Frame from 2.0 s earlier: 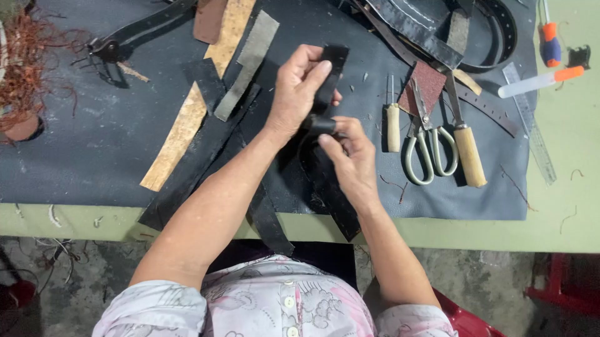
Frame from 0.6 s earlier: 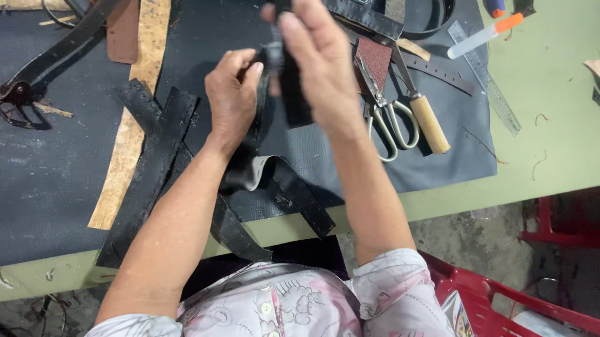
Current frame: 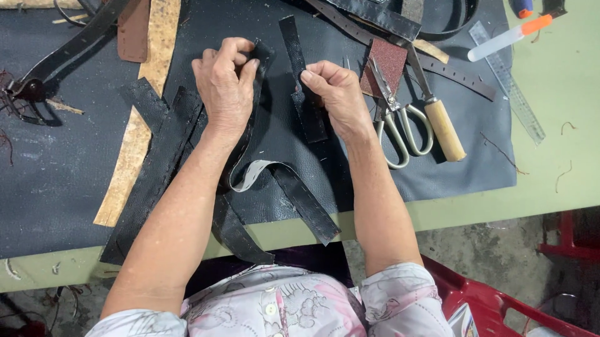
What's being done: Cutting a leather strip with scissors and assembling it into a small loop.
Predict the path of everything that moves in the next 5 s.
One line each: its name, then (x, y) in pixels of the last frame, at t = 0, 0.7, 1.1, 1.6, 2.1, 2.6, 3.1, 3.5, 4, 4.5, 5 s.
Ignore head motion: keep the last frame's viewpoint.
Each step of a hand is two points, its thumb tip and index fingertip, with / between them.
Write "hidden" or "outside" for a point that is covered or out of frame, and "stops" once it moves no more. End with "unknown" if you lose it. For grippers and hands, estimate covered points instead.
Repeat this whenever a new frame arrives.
short black leather strip: (303, 80) (301, 83) (305, 80) (295, 59) (261, 52) (246, 39) (204, 14) outside (297, 88) (334, 89) (330, 19)
grey-handled scissors: (396, 114) (396, 114) (396, 114) (396, 114) (392, 110) (400, 107) (324, 77) (331, 100) (378, 79) (383, 78) (348, 118)
left hand: (256, 63)/(251, 50) (262, 56)/(263, 43) (267, 67)/(269, 50) (303, 91)/(293, 99) (270, 67)/(267, 71) (254, 59)/(251, 49) (224, 39)/(216, 43) (226, 32)/(220, 25) (280, 102)/(268, 77) (330, 88)/(335, 93) outside/(307, 0)
right hand: (302, 75)/(303, 76) (299, 75)/(299, 80) (303, 72)/(309, 83) (307, 63)/(299, 61) (394, 150)/(414, 109) (385, 128)/(407, 97) (309, 104)/(304, 53) (313, 118)/(318, 74) (341, 93)/(359, 62) (358, 88)/(363, 59) (340, 148)/(323, 88)

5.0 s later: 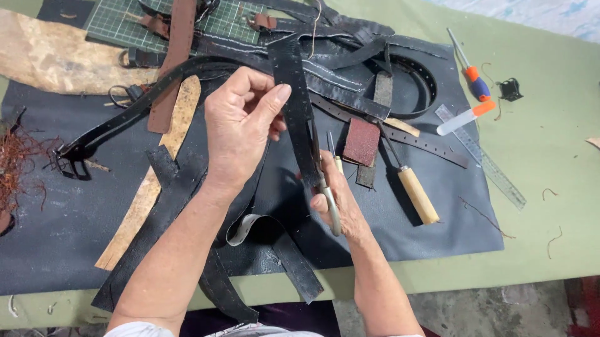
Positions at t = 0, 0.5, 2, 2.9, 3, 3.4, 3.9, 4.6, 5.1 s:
short black leather strip: (296, 110) (312, 122) (316, 126) (325, 136) (326, 136) (323, 140) (323, 143) (326, 149) (324, 151)
grey-handled scissors: (322, 180) (326, 177) (324, 178) (332, 171) (333, 171) (329, 170) (331, 171) (333, 167) (333, 166)
left hand: (285, 87)/(280, 99) (305, 102)/(301, 109) (311, 111)/(307, 118) (322, 123)/(320, 129) (324, 122)/(321, 129) (316, 118)/(315, 128) (318, 120)/(317, 132) (324, 125)/(322, 136) (321, 124)/(318, 138)
right hand: (311, 203)/(304, 155) (317, 194)/(303, 152) (317, 198)/(312, 162) (321, 187)/(317, 166) (319, 185)/(315, 165) (322, 200)/(312, 155) (319, 187)/(313, 161) (326, 189)/(315, 162) (327, 183)/(312, 168)

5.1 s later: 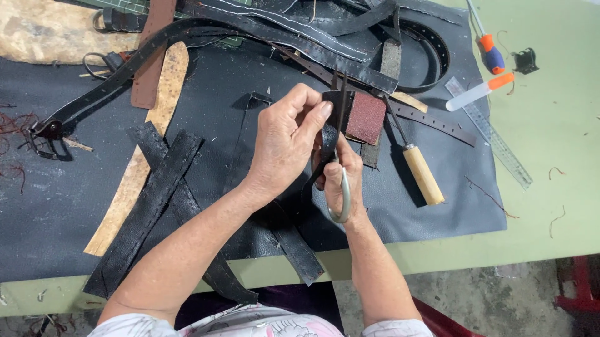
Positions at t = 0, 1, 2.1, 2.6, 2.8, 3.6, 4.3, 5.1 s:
short black leather strip: (329, 133) (326, 141) (241, 62) (255, 78) (238, 78) (259, 70) (288, 79) (281, 82)
long black strap with grey underside: (270, 213) (270, 213) (270, 213) (270, 213) (270, 213) (270, 213) (237, 211) (242, 212)
grey-handled scissors: (338, 150) (340, 145) (329, 131) stops
left hand: (326, 102)/(323, 118) (327, 112)/(323, 125) (213, 27)/(216, 38) (243, 45)/(247, 53) (220, 39)/(221, 52) (231, 37)/(234, 50) (269, 117)/(264, 109) (262, 121)/(258, 116)
right hand: (332, 169)/(314, 151) (337, 155)/(323, 145) (367, 187)/(298, 190) unknown

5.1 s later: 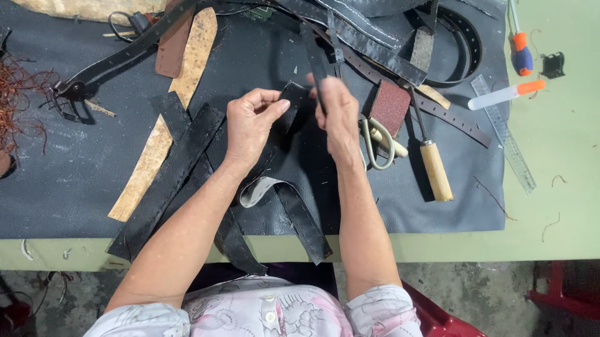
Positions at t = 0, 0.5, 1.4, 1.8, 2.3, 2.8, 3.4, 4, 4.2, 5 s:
short black leather strip: (316, 64) (284, 90) (289, 94) (290, 92) (290, 95) (291, 94) (291, 90) (295, 90) stops
left hand: (289, 102)/(285, 97) (280, 102)/(268, 88) (277, 99)/(272, 73) (281, 97)/(274, 76) (285, 99)/(282, 86) (287, 97)/(282, 82) (282, 98)/(279, 81) (285, 100)/(285, 85) stops
right hand: (325, 78)/(312, 79) (305, 101)/(301, 108) (303, 99)/(302, 110) (303, 101)/(304, 104) (304, 100)/(304, 98) (302, 98)/(310, 89) (293, 100)/(299, 80) (293, 102)/(304, 78) (293, 104)/(310, 76) (289, 106)/(308, 75)

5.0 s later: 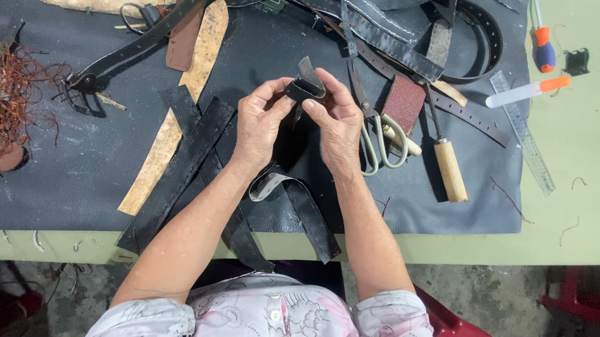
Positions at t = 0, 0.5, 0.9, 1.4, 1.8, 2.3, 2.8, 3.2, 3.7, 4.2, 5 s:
short black leather strip: (307, 88) (325, 76) (326, 79) (328, 87) (319, 84) (313, 89) (315, 88) (311, 87) (302, 80) stops
left hand: (298, 96)/(299, 83) (290, 91)/(270, 62) (282, 84)/(280, 71) (283, 85)/(284, 69) (278, 82)/(271, 64) (281, 82)/(271, 67) (299, 93)/(290, 76) (294, 87)/(284, 69) (297, 92)/(287, 74) (297, 94)/(288, 77) (303, 95)/(295, 83)
right hand: (300, 102)/(320, 70) (332, 90)/(337, 96) (342, 94)/(346, 80) (336, 93)/(334, 87) (332, 93)/(336, 92) (323, 95)/(325, 93) (325, 92)/(326, 87) (323, 98)/(323, 91) (318, 99)/(319, 94) (322, 95)/(324, 83) (316, 96)/(324, 78)

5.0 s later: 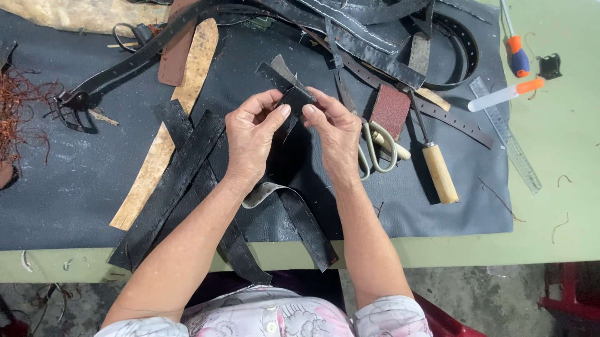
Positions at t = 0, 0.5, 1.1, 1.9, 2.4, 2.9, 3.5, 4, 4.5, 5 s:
short black leather strip: (289, 89) (286, 92) (282, 90) (255, 81) (255, 79) (269, 80) (329, 82) (334, 92) (325, 105) (304, 108)
left hand: (292, 106)/(283, 95) (290, 108)/(283, 99) (291, 107)/(286, 104) (259, 91)/(255, 93) (256, 85)/(251, 84) (276, 95)/(271, 92) (267, 89)/(263, 85) (276, 95)/(274, 90) (284, 102)/(285, 97) (290, 108)/(285, 98)
right hand: (305, 107)/(311, 90) (302, 108)/(308, 93) (301, 108)/(310, 88) (299, 195)/(292, 197) (337, 263)/(337, 294) (298, 91)/(292, 76) (348, 99)/(347, 103) (358, 97)/(347, 105) (354, 102)/(344, 114) (337, 102)/(331, 119)

